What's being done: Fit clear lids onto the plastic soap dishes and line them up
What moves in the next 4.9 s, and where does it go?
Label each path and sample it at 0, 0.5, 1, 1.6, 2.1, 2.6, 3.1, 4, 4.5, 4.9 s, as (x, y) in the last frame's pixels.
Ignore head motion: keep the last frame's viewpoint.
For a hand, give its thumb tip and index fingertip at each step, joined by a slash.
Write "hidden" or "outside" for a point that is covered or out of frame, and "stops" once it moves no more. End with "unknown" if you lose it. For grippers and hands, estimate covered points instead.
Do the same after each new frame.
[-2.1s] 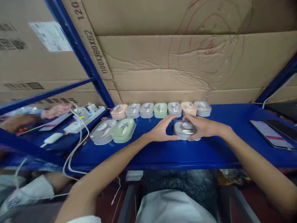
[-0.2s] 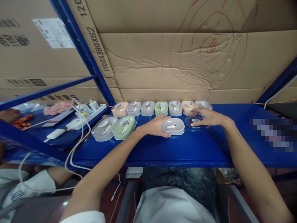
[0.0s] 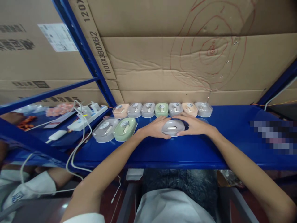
gray soap dish shell: (174, 128) (174, 126) (177, 114) (179, 111) (176, 116) (171, 122) (171, 126) (171, 127) stops
clear lid with sticker: (196, 124) (197, 124) (197, 124) (197, 124) (197, 124) (197, 124) (197, 124) (195, 124) (194, 123) (180, 119)
cream soap dish base: hidden (176, 134) (173, 128) (173, 128) (171, 128) (171, 132) (171, 134) hidden hidden hidden
left hand: (171, 139)/(175, 122) (172, 138)/(173, 114) (173, 138)/(170, 108) (169, 136)/(169, 111) (165, 138)/(168, 117) (164, 137)/(166, 110) (167, 137)/(169, 114) (169, 139)/(171, 119) (169, 138)/(171, 121) (173, 138)/(173, 114)
right hand: (178, 135)/(172, 119) (174, 131)/(170, 124) (182, 111)/(179, 115) (185, 108)/(179, 115) (181, 114)/(178, 117) (175, 127)/(170, 119) (173, 134)/(168, 122) (184, 126)/(183, 116) (193, 130)/(191, 120) (178, 126)/(175, 115)

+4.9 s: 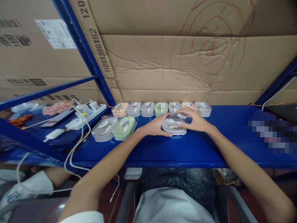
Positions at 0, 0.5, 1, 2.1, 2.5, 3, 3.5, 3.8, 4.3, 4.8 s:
gray soap dish shell: (173, 127) (173, 126) (172, 126) (172, 126) (172, 125) (173, 125) (174, 125) (174, 125) (154, 128) (145, 126)
clear lid with sticker: (180, 118) (174, 122) (173, 123) (172, 124) (172, 123) (173, 123) (174, 123) (174, 123) (153, 126) (145, 123)
left hand: (172, 137)/(172, 113) (171, 137)/(170, 112) (171, 137)/(170, 114) (170, 136)/(171, 116) (171, 136)/(173, 119) (170, 136)/(173, 118) (173, 135)/(176, 118) (173, 134)/(175, 121) (157, 136)/(154, 124) (150, 130)/(147, 121)
right hand: (177, 126)/(175, 114) (171, 131)/(167, 119) (170, 132)/(167, 120) (169, 133)/(165, 120) (170, 134)/(167, 118) (173, 133)/(170, 117) (172, 133)/(170, 116) (174, 134)/(172, 113) (176, 126)/(173, 114) (176, 126)/(172, 115)

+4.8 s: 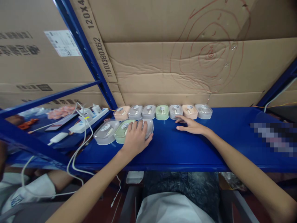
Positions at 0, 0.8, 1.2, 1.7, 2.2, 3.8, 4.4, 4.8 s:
gray soap dish shell: (204, 111) (204, 111) (203, 111) (212, 112) (196, 116) (182, 130) stops
clear lid with sticker: (204, 108) (204, 108) (203, 108) (212, 109) (196, 112) (210, 113) (212, 114) (214, 117)
left hand: (151, 133)/(148, 124) (151, 133)/(145, 124) (150, 132)/(144, 124) (164, 131)/(159, 116) (182, 127)/(178, 110) (182, 140)/(177, 122) stops
right hand: (177, 129)/(173, 118) (189, 110)/(187, 109) (202, 111)/(205, 108) (206, 111)/(217, 107) (198, 118)/(193, 111) (204, 116)/(213, 111) (198, 114)/(200, 106) (179, 140)/(172, 123)

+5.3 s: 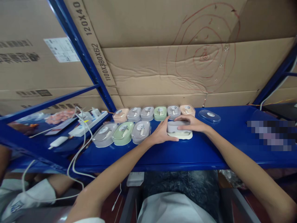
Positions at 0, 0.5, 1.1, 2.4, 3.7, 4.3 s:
gray soap dish shell: (178, 127) (186, 114) (184, 116) (179, 126) (180, 129) (180, 130)
clear lid with sticker: (209, 116) (209, 116) (209, 116) (209, 116) (207, 113) (182, 124)
left hand: (179, 142)/(171, 116) (178, 140)/(173, 116) (179, 141)/(173, 118) (178, 140)/(174, 117) (180, 138)/(177, 120) (179, 139)/(173, 115)
right hand: (178, 128)/(174, 121) (190, 103)/(181, 109) (187, 112)/(182, 114) (179, 135)/(174, 119) (203, 117)/(206, 111) (183, 133)/(177, 121)

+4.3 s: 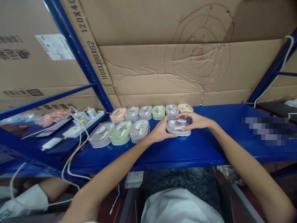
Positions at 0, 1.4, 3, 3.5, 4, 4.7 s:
clear lid with sticker: (181, 121) (178, 124) (179, 124) (179, 124) (178, 124) (178, 127)
left hand: (178, 136)/(172, 114) (178, 136)/(175, 115) (178, 136)/(174, 118) (178, 137)/(175, 117) (177, 136)/(175, 117) (178, 133)/(180, 126)
right hand: (182, 131)/(175, 119) (180, 133)/(172, 120) (181, 135)/(171, 121) (182, 137)/(170, 119) (180, 136)/(170, 118) (179, 136)/(171, 119)

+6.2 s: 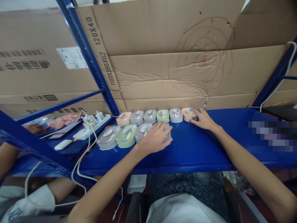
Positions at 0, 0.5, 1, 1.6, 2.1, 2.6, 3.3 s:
peach soap dish shell: (189, 115) (193, 116) (197, 122) (203, 133) (201, 136) stops
clear lid with sticker: (189, 111) (193, 113) (197, 119) (204, 130) (204, 126) (208, 117) (211, 117)
left hand: (172, 139)/(173, 130) (192, 138)/(188, 127) (204, 141)/(201, 122) (204, 144)/(198, 122) (201, 146)/(192, 119) (200, 142)/(196, 126) (200, 143)/(192, 124)
right hand: (189, 120)/(190, 110) (190, 120)/(196, 113) unknown

